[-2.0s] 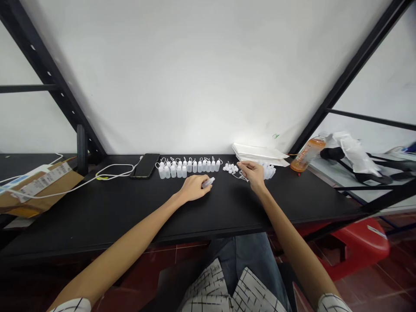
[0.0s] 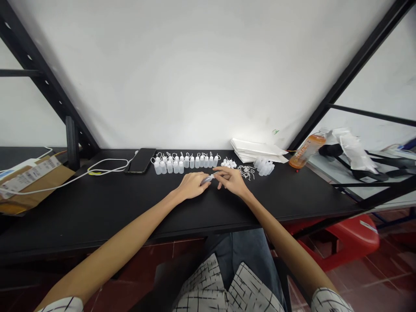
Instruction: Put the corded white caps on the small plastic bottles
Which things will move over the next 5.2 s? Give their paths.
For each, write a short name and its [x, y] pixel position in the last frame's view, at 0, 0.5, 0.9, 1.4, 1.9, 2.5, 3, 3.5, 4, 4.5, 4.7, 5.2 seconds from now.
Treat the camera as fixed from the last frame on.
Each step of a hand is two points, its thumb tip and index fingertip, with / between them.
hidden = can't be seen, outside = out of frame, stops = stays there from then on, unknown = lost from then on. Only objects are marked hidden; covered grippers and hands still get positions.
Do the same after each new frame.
left hand: [210, 182]/[207, 183] [209, 183]/[210, 181] [209, 183]/[209, 184] [209, 178]/[212, 178] [211, 179]/[215, 178] [212, 178]/[213, 183] [212, 181]/[212, 184] [211, 180]/[216, 176] [209, 178]/[216, 174] [212, 175]/[216, 169] [212, 176]/[216, 171] [212, 178]/[216, 173]
right hand: [215, 176]/[212, 170] [213, 180]/[209, 177] [213, 181]/[208, 178] [215, 177]/[212, 175] [215, 179]/[212, 176] [215, 183]/[211, 182] [215, 180]/[213, 179] [216, 178]/[216, 177] [217, 176]/[218, 175] [217, 175]/[216, 164] [216, 175]/[218, 159] [215, 179]/[214, 176]

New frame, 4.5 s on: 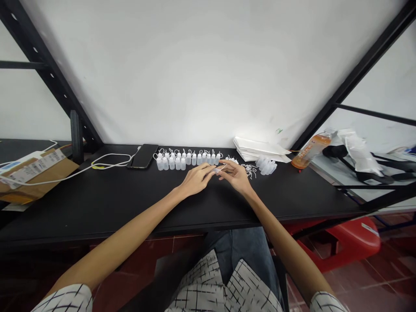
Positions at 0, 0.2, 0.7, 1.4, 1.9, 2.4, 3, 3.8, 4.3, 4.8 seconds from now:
left hand: [214, 172]/[218, 167] [214, 173]/[218, 169] [213, 176]/[218, 171] [214, 178]/[218, 175] [213, 179]/[218, 178] [213, 175]/[217, 172] [213, 176]/[217, 174] [213, 177]/[217, 174] [213, 175]/[219, 173] [214, 175]/[218, 169]
right hand: [219, 173]/[218, 161] [218, 172]/[220, 157] [217, 177]/[216, 174] [216, 178]/[217, 177] [216, 179]/[218, 177] [217, 174]/[217, 172] [216, 176]/[214, 172] [217, 177]/[215, 174] [220, 173]/[218, 173] [219, 175]/[217, 171]

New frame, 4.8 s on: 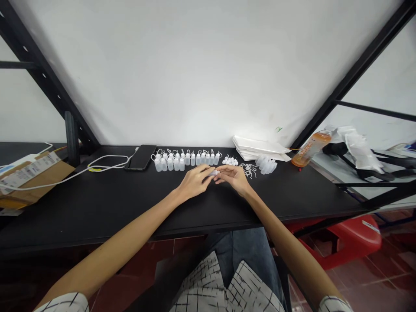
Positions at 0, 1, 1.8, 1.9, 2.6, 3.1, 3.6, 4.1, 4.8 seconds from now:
thin white tether cord: hidden hidden [219, 187] [221, 187] [221, 190] [220, 188] [219, 190] [221, 189] [219, 174]
left hand: [213, 175]/[217, 170] [210, 174]/[213, 180] [212, 175]/[214, 180] [212, 175]/[213, 181] [211, 177]/[213, 182] [212, 174]/[214, 181] [212, 176]/[214, 182] [212, 175]/[215, 181] [209, 172]/[212, 172]
right hand: [218, 175]/[215, 171] [215, 181]/[212, 181] [216, 180]/[212, 181] [216, 180]/[212, 180] [216, 182]/[212, 183] [217, 180]/[212, 180] [216, 182]/[212, 183] [216, 180]/[213, 181] [223, 166]/[222, 167]

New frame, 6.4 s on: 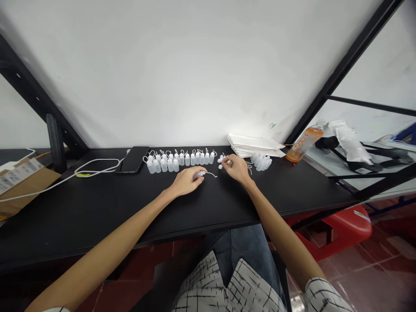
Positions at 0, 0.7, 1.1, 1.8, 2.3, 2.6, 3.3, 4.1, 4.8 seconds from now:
thin white tether cord: [211, 174] [210, 179] [209, 173] hidden hidden hidden [201, 168] hidden hidden
white needle-tip cap: [220, 166] [217, 173] [216, 173] [216, 170] [206, 173] [205, 173] [205, 175] stops
left hand: [202, 177]/[207, 173] [208, 177]/[204, 179] [208, 174]/[206, 182] [206, 167]/[200, 181] [204, 166]/[202, 178] [204, 167]/[202, 179] [203, 167]/[204, 176] [201, 168]/[202, 176] [200, 168]/[202, 176]
right hand: [225, 163]/[222, 164] [217, 171]/[217, 171] [216, 173]/[215, 172] [215, 170]/[214, 169] [205, 176]/[206, 172] [205, 176]/[205, 173] [204, 176]/[204, 175] [203, 177]/[203, 176] [203, 177]/[202, 180]

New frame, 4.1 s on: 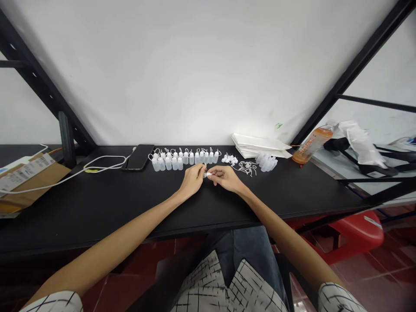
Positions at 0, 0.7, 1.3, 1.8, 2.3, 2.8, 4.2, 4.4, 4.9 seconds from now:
right hand: [207, 176]/[207, 175] [207, 176]/[206, 178] [205, 178]/[205, 177] [206, 178]/[206, 177] [206, 175]/[208, 179] [206, 175]/[211, 182] [209, 171]/[210, 176] [212, 168]/[210, 171] [214, 167]/[213, 166]

